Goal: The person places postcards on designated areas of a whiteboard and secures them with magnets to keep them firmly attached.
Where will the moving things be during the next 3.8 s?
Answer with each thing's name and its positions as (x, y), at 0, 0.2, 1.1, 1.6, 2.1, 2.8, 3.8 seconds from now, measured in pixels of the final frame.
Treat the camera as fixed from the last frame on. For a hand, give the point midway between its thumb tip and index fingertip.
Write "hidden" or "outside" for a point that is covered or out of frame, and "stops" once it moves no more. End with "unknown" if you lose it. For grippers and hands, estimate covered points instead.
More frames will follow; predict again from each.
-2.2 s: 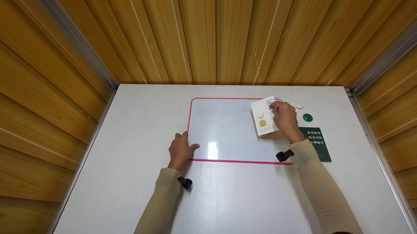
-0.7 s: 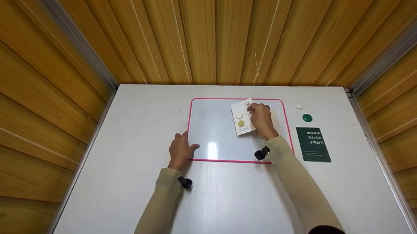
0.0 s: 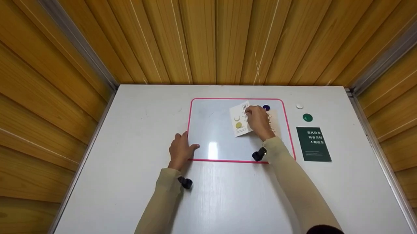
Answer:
right hand: (250, 114) (251, 115) (245, 124) (243, 125) (243, 125) (243, 125) (254, 114)

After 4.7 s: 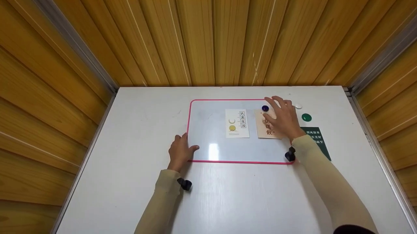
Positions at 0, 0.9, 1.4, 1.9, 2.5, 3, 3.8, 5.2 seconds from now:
round green magnet: (306, 117) hidden hidden (306, 117) (308, 116) (308, 117) (307, 115) (287, 102)
right hand: (268, 108) (287, 109) (298, 112) (306, 116) (312, 118) (312, 119) (311, 118) (291, 105)

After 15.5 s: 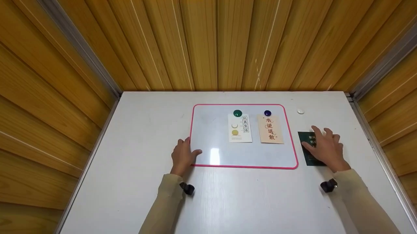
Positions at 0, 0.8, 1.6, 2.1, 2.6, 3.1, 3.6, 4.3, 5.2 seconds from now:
dark green postcard: (313, 148) (313, 148) (313, 148) (314, 148) (312, 147) (313, 146) (313, 143) (315, 138) (312, 131)
right hand: (311, 137) (313, 142) (313, 143) (314, 143) (319, 142) (323, 143) (325, 138) (325, 133) (322, 126)

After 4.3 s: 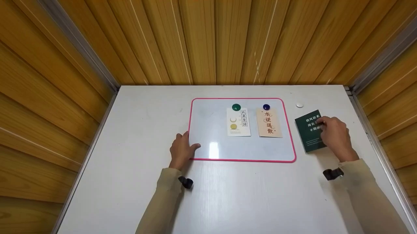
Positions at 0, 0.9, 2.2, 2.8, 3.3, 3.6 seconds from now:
dark green postcard: (313, 131) (310, 123) (293, 117) (284, 114) (274, 113) (268, 112)
right hand: (323, 126) (321, 120) (305, 112) (295, 109) (286, 108) (280, 108)

